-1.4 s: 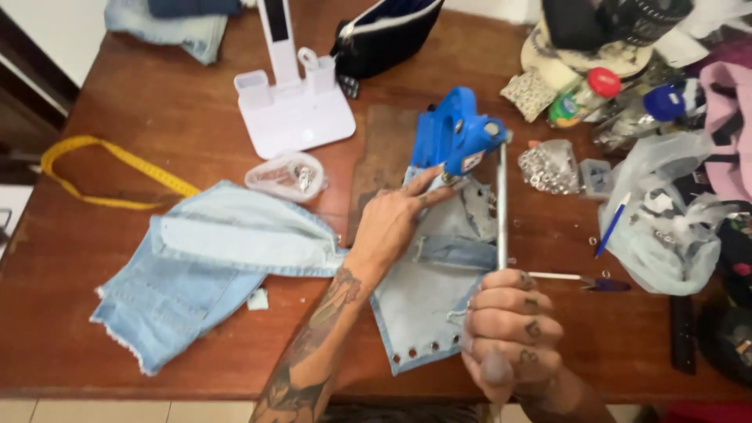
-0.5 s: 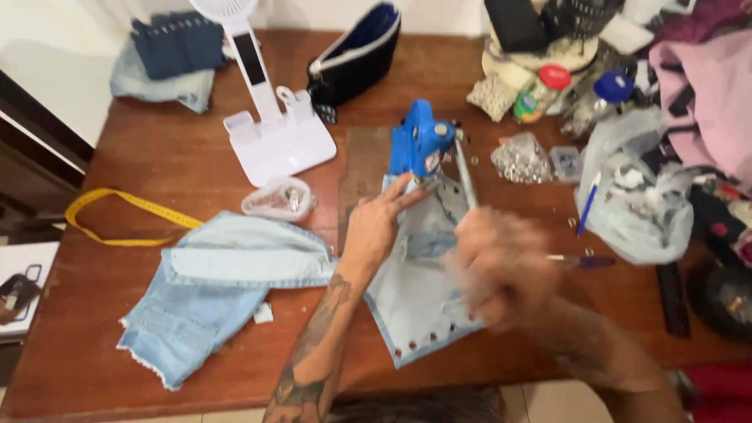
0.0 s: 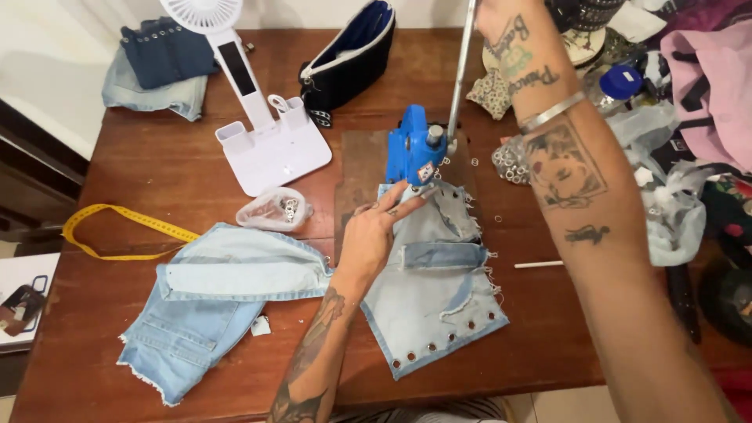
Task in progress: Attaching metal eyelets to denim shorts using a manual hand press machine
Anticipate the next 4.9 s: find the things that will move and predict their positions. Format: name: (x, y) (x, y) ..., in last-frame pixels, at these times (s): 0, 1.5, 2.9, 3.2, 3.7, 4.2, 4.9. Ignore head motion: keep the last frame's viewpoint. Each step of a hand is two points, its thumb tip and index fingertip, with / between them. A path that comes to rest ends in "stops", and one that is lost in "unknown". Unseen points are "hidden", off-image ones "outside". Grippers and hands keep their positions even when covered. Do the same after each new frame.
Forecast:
light blue denim shorts with eyelets: (322, 277) (358, 269) (359, 290) (357, 296) (354, 295) (356, 313) (328, 283)
metal lever of blue hand press: (462, 65) (460, 124) stops
left hand: (391, 213)/(424, 206) (390, 294)/(385, 301) (424, 322)/(430, 318) (420, 326)/(424, 314) (428, 301)/(425, 308) (422, 294)/(426, 294) (420, 316)/(411, 305)
right hand: (472, 88)/(466, 84) (472, 261)/(466, 262) (434, 337)/(449, 322) (436, 334)/(448, 314) (446, 310)/(448, 299) (451, 281)/(444, 295) (429, 308)/(441, 299)

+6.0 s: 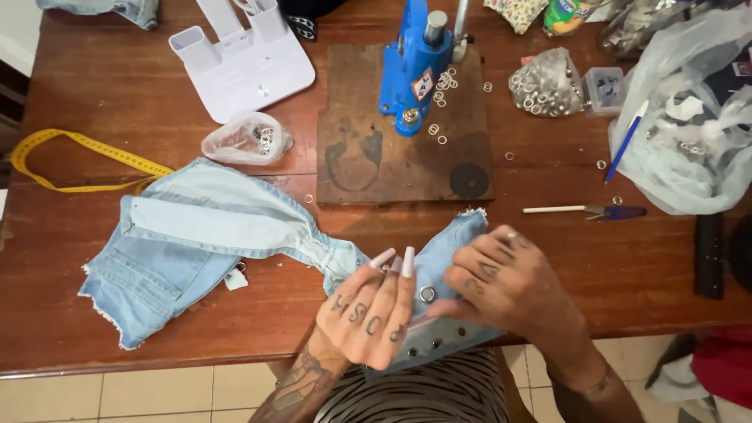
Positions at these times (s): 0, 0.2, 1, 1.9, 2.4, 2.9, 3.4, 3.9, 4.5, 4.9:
light blue denim shorts with eyelets: (333, 256) (330, 254) (327, 250) (317, 260) (331, 248) (333, 244) (335, 234) (329, 235) (342, 237) (332, 232)
left hand: (411, 279)/(411, 262) (408, 262)/(409, 266) (422, 291)/(416, 281) (432, 281)/(407, 285) (393, 284)/(404, 285) (377, 267)/(390, 244) (371, 262)/(379, 255) (403, 266)/(364, 281) (395, 275)/(400, 290) (402, 277)/(413, 294)
right hand: (422, 315)/(462, 281) (420, 310)/(455, 276) (431, 297)/(433, 278) (417, 231)/(407, 244) (430, 260)/(434, 265) (441, 224)/(433, 233) (420, 218)/(422, 221) (401, 220)/(408, 226) (421, 288)/(428, 260) (431, 292)/(426, 271)

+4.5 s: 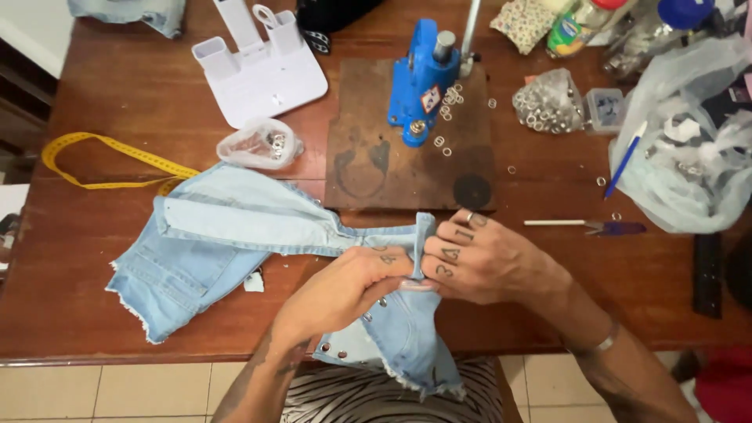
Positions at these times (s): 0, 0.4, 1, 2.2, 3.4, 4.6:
left hand: (396, 277)/(401, 292) (403, 280)/(413, 296) (406, 274)/(419, 288) (414, 259)/(427, 282) (405, 266)/(412, 255) (424, 255)/(418, 288)
right hand: (421, 290)/(429, 264) (431, 296)/(426, 277) (436, 266)/(429, 270) (415, 280)/(424, 259) (439, 279)/(457, 272) (451, 301)/(467, 255)

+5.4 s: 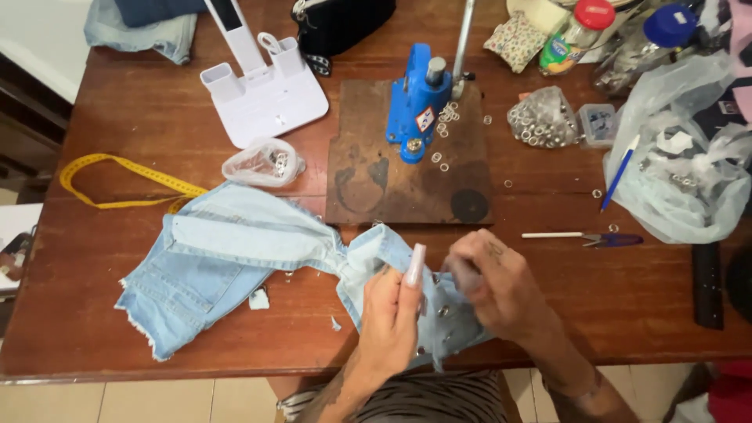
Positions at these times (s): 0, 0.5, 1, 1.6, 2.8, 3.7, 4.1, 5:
light blue denim shorts with eyelets: (343, 261) (360, 259) (341, 257) (347, 267) (331, 271) (317, 303) (326, 303) (335, 314)
purple thread snips: (612, 240) (612, 240) (612, 240) (581, 287) (507, 224) (420, 289) (422, 308) (424, 318)
left hand: (413, 275)/(413, 310) (402, 283)/(398, 309) (376, 274)/(383, 282) (414, 267)/(416, 297) (429, 250)/(435, 257) (391, 301)/(393, 310) (375, 306)/(395, 287) (384, 314)/(405, 315)
right hand: (459, 283)/(448, 275) (429, 278)/(431, 281) (614, 270)/(628, 238) (578, 262)/(582, 227) (501, 226)/(501, 223) (417, 292)/(424, 305) (424, 310)/(428, 315) (422, 322)/(432, 321)

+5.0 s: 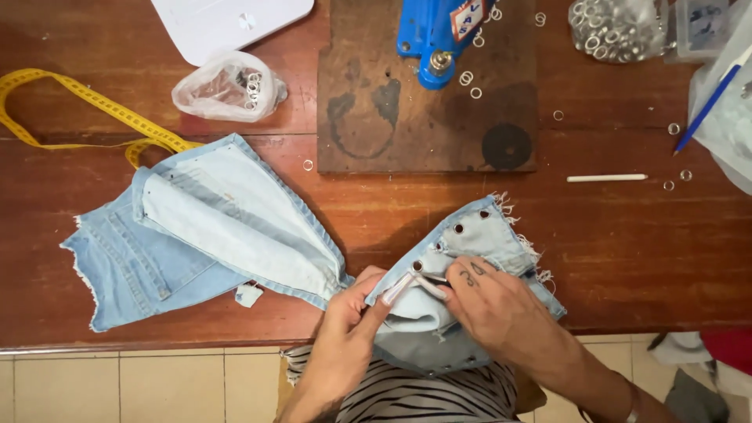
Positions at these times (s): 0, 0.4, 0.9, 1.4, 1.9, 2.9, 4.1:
light blue denim shorts with eyelets: (336, 286) (338, 287) (338, 285) (338, 290) (338, 288) (352, 286) (333, 273)
purple thread snips: (439, 282) (463, 280) (449, 274) (448, 274) (443, 266) hidden (450, 269)
left hand: (395, 290)/(420, 288) (400, 286)/(419, 287) (403, 286)/(426, 284) (401, 289)/(424, 286) (401, 286)/(416, 300) (418, 272)/(428, 287) (431, 275)/(434, 285)
right hand: (439, 293)/(450, 289) (462, 299)/(471, 294) (444, 291)/(449, 308) (448, 294)/(467, 313) (446, 284)/(451, 304) (464, 259)/(470, 298) (457, 288)/(459, 305)

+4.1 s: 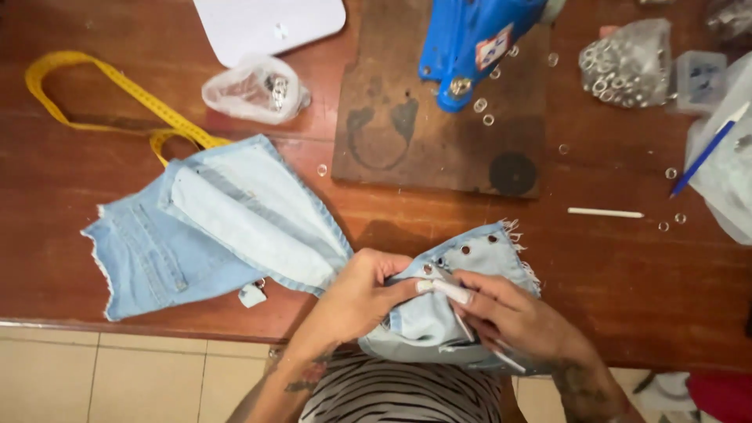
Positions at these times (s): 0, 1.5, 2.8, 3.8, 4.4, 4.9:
light blue denim shorts with eyelets: (335, 270) (340, 262) (332, 261) (340, 263) (331, 264) (334, 298)
purple thread snips: (449, 278) (453, 273) (469, 268) (551, 207) (557, 215) (557, 215)
left hand: (431, 281)/(433, 292) (436, 287)/(445, 294) (430, 289)/(429, 296) (428, 283)/(434, 299) (434, 258)/(435, 268) (448, 301)/(435, 294)
right hand: (454, 298)/(454, 316) (458, 287)/(460, 309) (473, 267)/(473, 291) (517, 226)/(564, 205) (476, 254)/(457, 260) (464, 276)/(447, 246)

